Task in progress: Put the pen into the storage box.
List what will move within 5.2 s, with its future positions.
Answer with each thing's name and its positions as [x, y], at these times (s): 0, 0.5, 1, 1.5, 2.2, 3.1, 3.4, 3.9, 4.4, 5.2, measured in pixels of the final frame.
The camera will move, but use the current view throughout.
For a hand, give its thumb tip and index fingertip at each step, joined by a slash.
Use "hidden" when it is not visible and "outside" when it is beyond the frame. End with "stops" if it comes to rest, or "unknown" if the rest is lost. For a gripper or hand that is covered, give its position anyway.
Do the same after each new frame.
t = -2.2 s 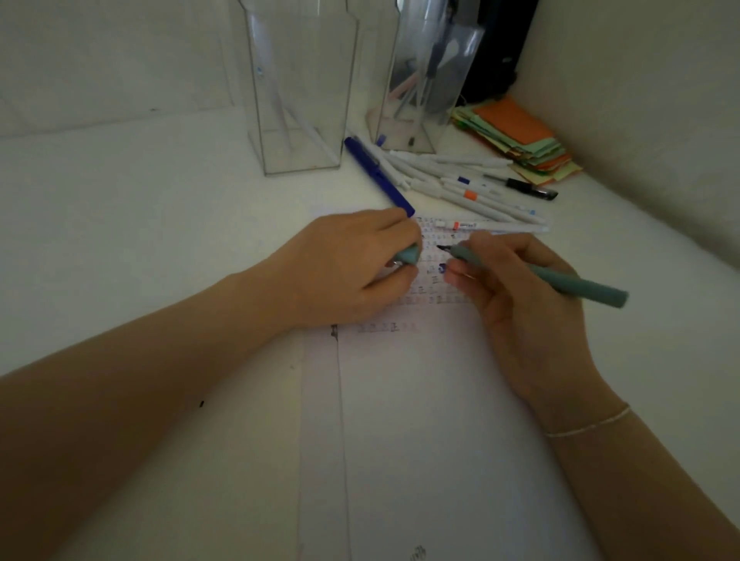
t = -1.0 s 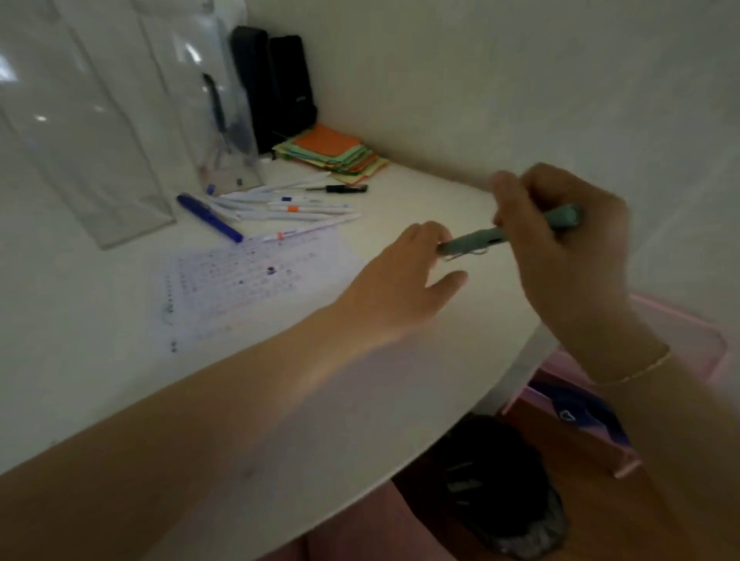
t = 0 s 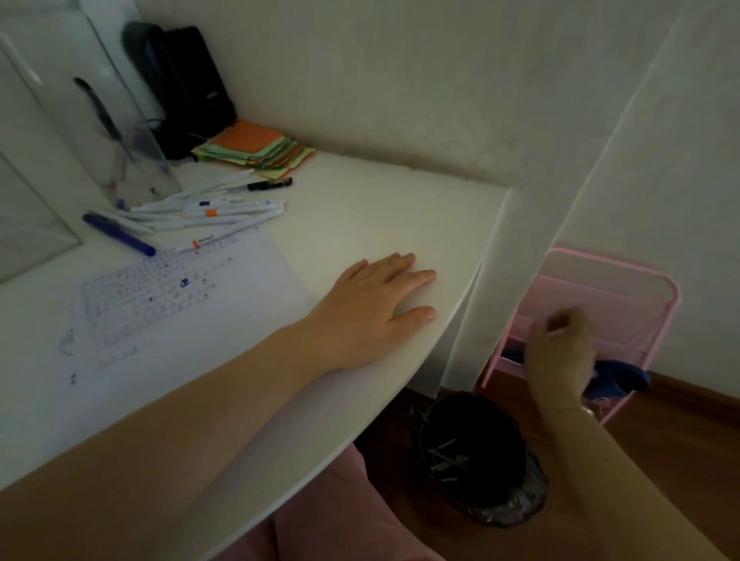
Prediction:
blue fountain pen: [120, 235] [120, 235] [109, 218] [112, 205] [217, 247] [215, 253] [215, 254] [220, 247] [228, 253] [194, 266]
blue pen cap: [98, 222] [98, 222] [94, 229] [111, 256] [129, 264] [154, 275] [154, 275] [154, 273] [159, 283] [157, 281]
left hand: [430, 308]/[436, 266] [171, 250]/[187, 247] [86, 273]/[60, 248] [78, 249]/[86, 229] [131, 268]/[106, 281] [153, 284]/[119, 297] [153, 283]/[119, 296] [146, 278]/[116, 290] [143, 284]/[126, 299] [154, 283]/[153, 296]
right hand: [543, 325]/[547, 321] [208, 228]/[187, 207] [97, 210]/[110, 208] [11, 230]/[58, 231] [151, 283]/[165, 289] [156, 288]/[188, 299] [161, 289]/[184, 300] [153, 274]/[184, 290] [186, 240]/[177, 255] [131, 240]/[133, 272]

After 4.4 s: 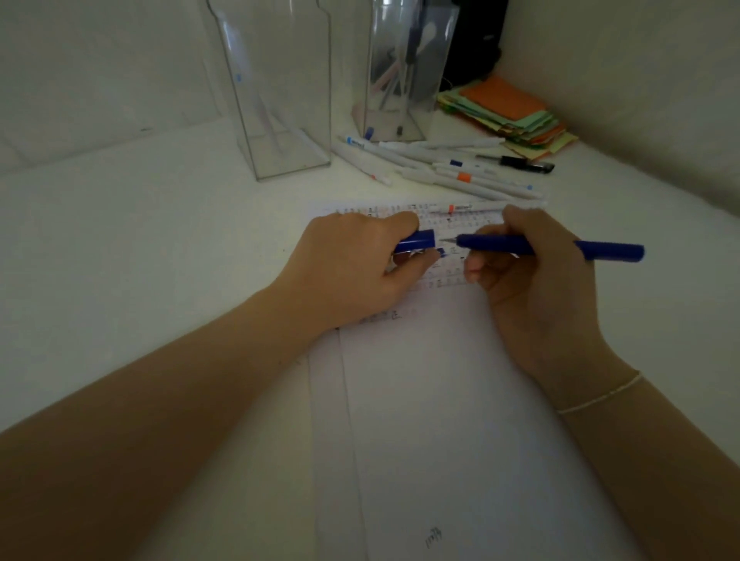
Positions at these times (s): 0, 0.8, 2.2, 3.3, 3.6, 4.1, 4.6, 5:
blue pen cap: [414, 242] [467, 250] hidden hidden hidden hidden hidden hidden
white pen with red label: [482, 208] [482, 208] [482, 208] [454, 197] [467, 200] [491, 206] [461, 221] [558, 222]
left hand: [436, 246]/[400, 252] [456, 253]/[456, 269] outside [431, 214]/[419, 160] [431, 228]/[458, 113] [405, 219]/[409, 209] [398, 218]/[391, 206] [396, 217]/[391, 206]
right hand: [498, 212]/[500, 231] [492, 202]/[467, 238] outside [428, 193]/[404, 189] [403, 177]/[401, 201] [520, 66]/[549, 127] [466, 189]/[473, 185] [486, 177]/[501, 187]

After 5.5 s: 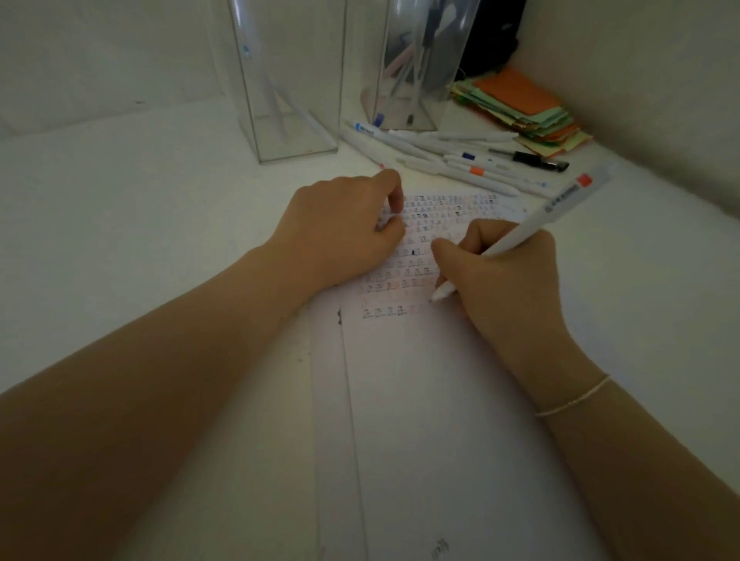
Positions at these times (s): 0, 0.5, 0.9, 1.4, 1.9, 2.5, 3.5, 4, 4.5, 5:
white pen with red label: [520, 234] [517, 233] [514, 233] [556, 230] [543, 180] outside hidden hidden hidden hidden
white pen with red label: [364, 148] [364, 148] [364, 148] [364, 148] [364, 148] [364, 148] [356, 139] [433, 10] [489, 94] [544, 85]
left hand: [404, 210]/[399, 200] [403, 209]/[398, 199] [403, 209]/[398, 199] [456, 200]/[453, 204] [477, 227]/[468, 229] [422, 217]/[406, 166] [424, 220]/[405, 169] [369, 172]/[373, 155] [373, 185]/[379, 169] [423, 226]/[423, 183]
right hand: [435, 239]/[452, 271] [442, 242]/[458, 267] [437, 246]/[451, 274] [494, 183]/[490, 217] [510, 175]/[603, 115] outside [365, 150]/[379, 149] outside outside [601, 7]/[563, 49]

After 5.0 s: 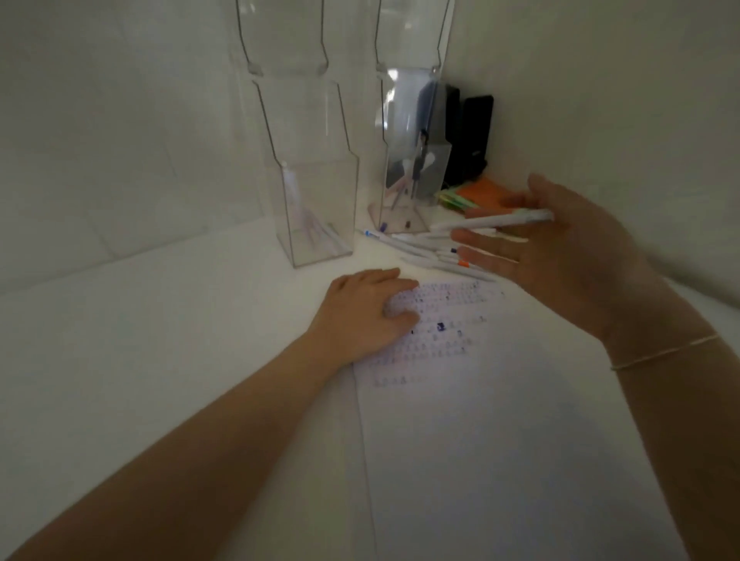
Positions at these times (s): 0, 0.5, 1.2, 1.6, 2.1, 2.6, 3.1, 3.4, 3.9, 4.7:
white pen with red label: [491, 221] [511, 313] [503, 312] [502, 311] [542, 310] [511, 280] [508, 185] [349, 37] [315, 209] [315, 209]
white pen with black label: [449, 268] [449, 268] [449, 268] [449, 268] [449, 268] [449, 268] [449, 268] [449, 268] [449, 268] [442, 195]
left hand: [422, 310]/[420, 275] [420, 310]/[416, 273] [419, 310]/[415, 273] [419, 309]/[415, 273] [443, 302]/[438, 296] [461, 324]/[451, 325] [435, 283]/[431, 280] [387, 273]/[386, 272] [381, 275]/[382, 271] [379, 275]/[382, 274]
right hand: [517, 179]/[498, 204] [432, 305]/[452, 324] [449, 322]/[466, 344] [445, 324]/[458, 345] [466, 296]/[491, 323] [500, 270]/[547, 232] [485, 185]/[566, 117] [333, 58]/[337, 48] [368, 62]/[366, 65] [434, 199]/[440, 199]

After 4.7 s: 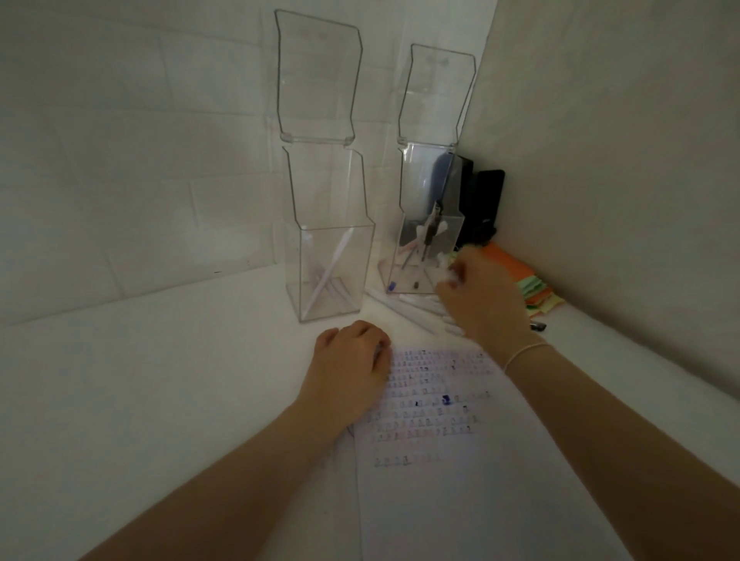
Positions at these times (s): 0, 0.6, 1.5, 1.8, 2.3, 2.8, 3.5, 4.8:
white pen with black label: [453, 268] [485, 315] [504, 395] [519, 410] [514, 394] [515, 388] [557, 397] [487, 358]
left hand: [385, 342]/[389, 339] [385, 344]/[389, 339] [392, 354]/[398, 335] [395, 354]/[403, 339] [396, 353]/[400, 339] [396, 351]/[401, 335] [447, 376]/[439, 366] [459, 413]/[451, 403]
right hand: [445, 271]/[452, 272] [500, 241]/[506, 277] [449, 378]/[452, 415] [446, 376]/[445, 394] [447, 398]/[465, 426] [449, 397]/[466, 420] [475, 362]/[502, 394] [470, 360]/[510, 306]

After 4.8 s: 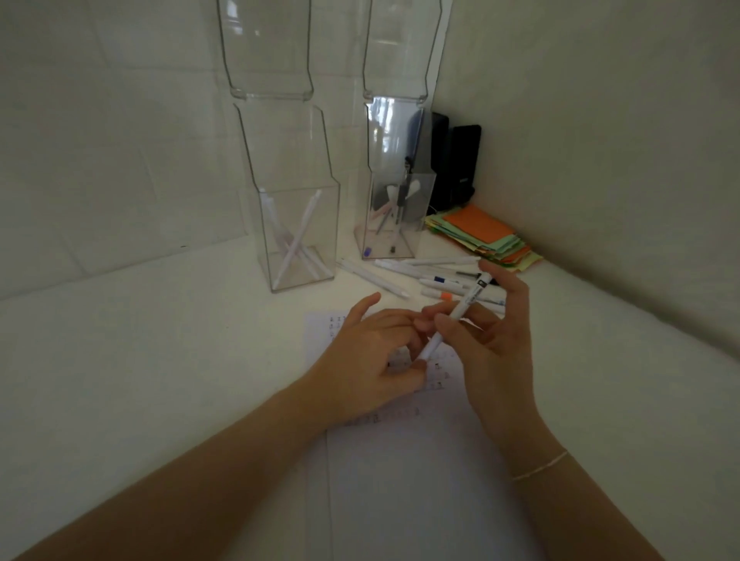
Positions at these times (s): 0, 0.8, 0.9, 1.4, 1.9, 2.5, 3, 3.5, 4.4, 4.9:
white pen with black label: [456, 315] [288, 179] [286, 225] [283, 231] stops
white pen with blue label: [375, 279] [375, 279] [375, 279] [359, 272] [403, 311] [385, 307] [472, 296] [499, 351] [499, 347] [500, 345]
left hand: [428, 369]/[422, 360] [377, 316]/[388, 316] [378, 317]/[389, 316] [371, 321]/[383, 319] [380, 299]/[381, 308] [376, 287]/[386, 279] [388, 321]/[395, 303] [385, 331]/[398, 317] stops
right hand: [438, 317]/[476, 260] [285, 155]/[281, 119] [276, 165]/[276, 162] [370, 278]/[369, 260] [387, 306]/[370, 262] [379, 317]/[364, 257] [444, 287]/[446, 292] [439, 349]/[455, 379] [434, 356]/[445, 379] [442, 354]/[454, 378]

